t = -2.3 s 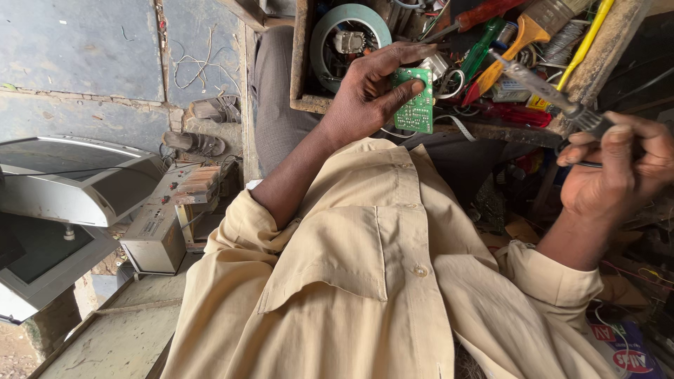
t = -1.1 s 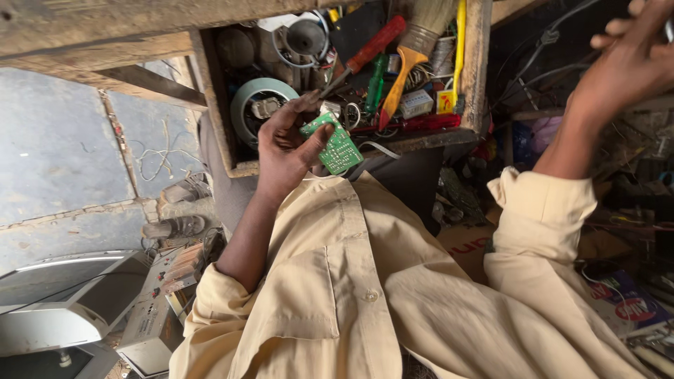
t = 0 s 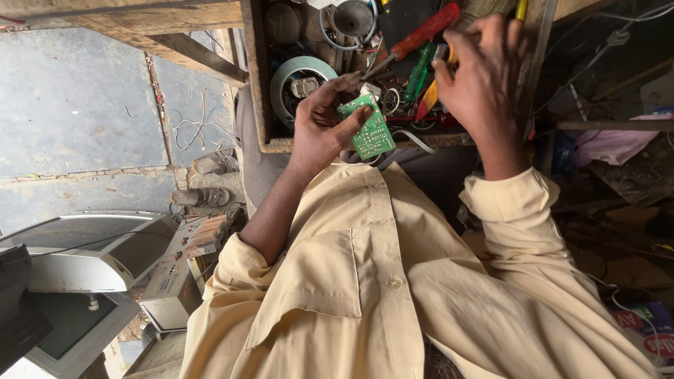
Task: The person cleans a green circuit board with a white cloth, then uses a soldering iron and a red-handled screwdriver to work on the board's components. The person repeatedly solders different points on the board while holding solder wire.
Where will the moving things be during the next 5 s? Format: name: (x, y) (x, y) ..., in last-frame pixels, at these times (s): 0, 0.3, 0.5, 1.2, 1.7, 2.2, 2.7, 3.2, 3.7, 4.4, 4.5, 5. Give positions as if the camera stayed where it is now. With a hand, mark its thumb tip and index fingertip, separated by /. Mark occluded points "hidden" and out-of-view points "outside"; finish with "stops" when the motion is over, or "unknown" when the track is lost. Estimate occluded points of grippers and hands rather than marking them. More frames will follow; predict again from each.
green circuit board: (368, 127) (369, 130) (370, 129) (373, 121) (381, 107) (389, 101) (391, 102) (391, 108) (389, 108) (391, 110) (391, 110) (404, 117)
left hand: (369, 111)/(360, 75) (369, 114)/(361, 80) (368, 113)/(360, 79) (376, 108)/(363, 64) (373, 114)/(361, 65) (372, 107)/(363, 64) (371, 107)/(369, 66) (373, 107)/(375, 81) (370, 104)/(373, 78) (369, 110)/(368, 92) (370, 109)/(369, 91) (383, 121)/(391, 110)
right hand: (442, 63)/(452, 40) (436, 68)/(448, 49) (443, 65)/(453, 57) outside (394, 105)/(399, 66) (404, 102)/(414, 60) (404, 108)/(423, 66) (396, 114)/(411, 77) (394, 114)/(411, 83) (396, 115)/(409, 84) (396, 115)/(410, 84) (408, 124)/(425, 97)

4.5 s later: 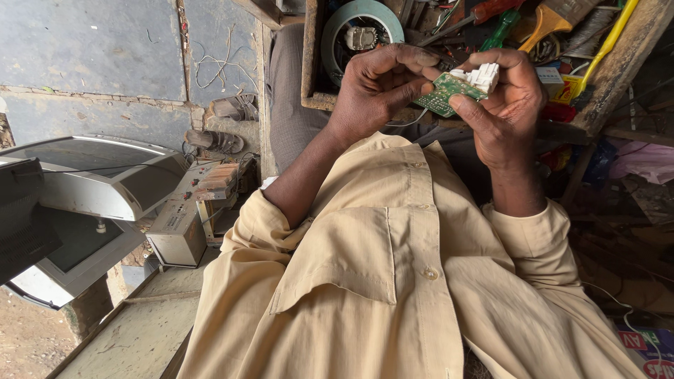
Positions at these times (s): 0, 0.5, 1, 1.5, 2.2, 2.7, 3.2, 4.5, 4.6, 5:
green circuit board: (451, 93) (467, 103) (490, 120) (496, 129) (487, 115) (479, 116) (482, 116) (481, 110) stops
left hand: (426, 88)/(432, 66) (443, 104)/(456, 92) (457, 122)/(475, 105) (465, 124)/(478, 110) (462, 118)/(480, 102) (466, 125)/(477, 108) (465, 122)/(476, 108) (464, 119)/(471, 88) stops
right hand: (455, 100)/(479, 66) (467, 112)/(495, 84) (475, 124)/(506, 109) (476, 132)/(510, 123) (492, 126)/(513, 100) (486, 128)/(513, 105) (486, 126)/(516, 105) (496, 117)/(514, 90) (495, 116)/(513, 84) (494, 116)/(512, 92)

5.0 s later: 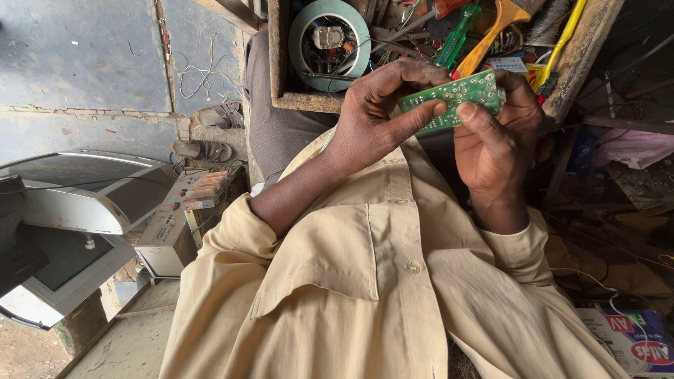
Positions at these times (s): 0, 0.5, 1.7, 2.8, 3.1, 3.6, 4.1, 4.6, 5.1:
green circuit board: (452, 101) (453, 101) (463, 115) (434, 80) (432, 82) (422, 80) (425, 79) (427, 83) (429, 85)
left hand: (437, 110)/(442, 82) (444, 113)/(448, 78) (442, 126)/(442, 93) (438, 99)/(434, 43) (437, 97)/(428, 39) (429, 92)/(416, 39) (432, 89)/(418, 42) (429, 89)/(419, 44) (421, 90)/(422, 45)
right hand: (467, 108)/(484, 84) (465, 113)/(491, 88) (460, 118)/(491, 91) (453, 89)/(464, 77) (464, 82)/(457, 76) (558, 63)/(589, 49) unknown

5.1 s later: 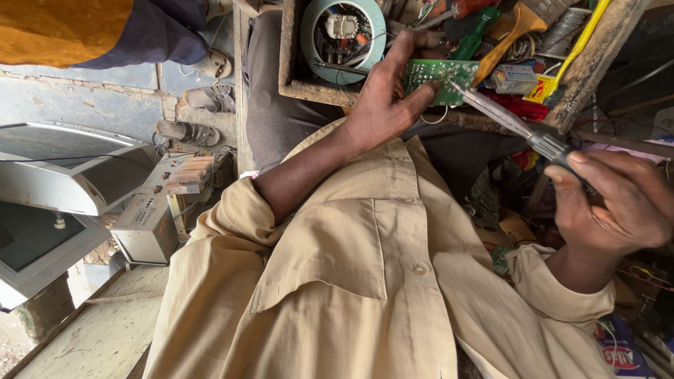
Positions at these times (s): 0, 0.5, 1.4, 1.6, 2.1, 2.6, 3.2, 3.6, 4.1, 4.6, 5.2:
black-handled soldering iron: (527, 132) (518, 131) (503, 139) (498, 140) (504, 140) (513, 139) (505, 138) (513, 131) (517, 128) (514, 128) (511, 126)
right hand: (548, 169)/(576, 159) (533, 166)/(561, 155) (515, 172)/(526, 166) (509, 174)/(521, 167) (511, 177)/(532, 165) (520, 174)/(548, 163) (520, 170)/(545, 159) (547, 149)/(543, 147) (557, 144)/(545, 147) (552, 145)/(543, 148) (552, 140)/(544, 140)

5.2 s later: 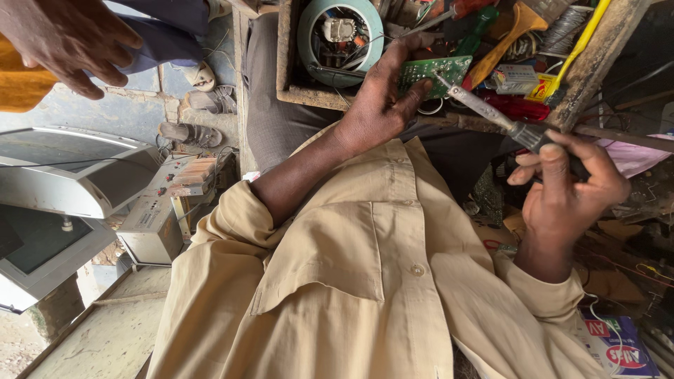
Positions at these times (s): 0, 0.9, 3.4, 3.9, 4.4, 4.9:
green circuit board: (434, 77) (434, 81) (416, 68) (415, 69) (417, 66) (420, 59)
black-handled soldering iron: (511, 126) (515, 123) hidden hidden outside outside
left hand: (429, 85)/(431, 40) (428, 85)/(434, 41) (405, 76)/(402, 33) stops
right hand: (552, 140)/(545, 140) (568, 133)/(552, 141) unknown

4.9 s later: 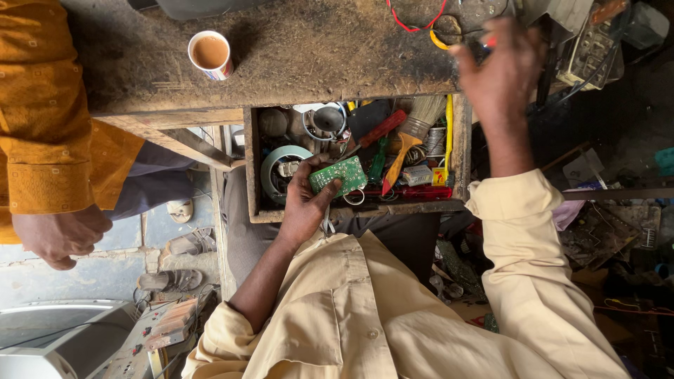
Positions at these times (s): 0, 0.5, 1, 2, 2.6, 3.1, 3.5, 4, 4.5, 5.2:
small red-handled screwdriver: (490, 42) (465, 52) (509, 73) (529, 214) (464, 204) (444, 196) (436, 190) (436, 185) (443, 189) (436, 189)
round yellow flux tin: (447, 33) (446, 57) (412, 69) (414, 63) (397, 167) (402, 181) (398, 182) stops
left hand: (337, 182)/(329, 159) (340, 180)/(332, 156) (347, 180)/(327, 162) (424, 83)/(404, 19) (415, 189)/(397, 140) (422, 212)/(398, 154) (418, 211)/(398, 157) (416, 215)/(396, 159) (415, 211)/(379, 140) (416, 212)/(380, 140)
right hand: (458, 49)/(488, 26) (434, 64)/(467, 35) (490, 68)/(489, 58) (523, 209)/(535, 202) (455, 202)/(477, 193) (434, 191)/(451, 186) (427, 192)/(443, 182) (428, 189)/(443, 177) (436, 191)/(449, 180) (428, 191)/(442, 180)

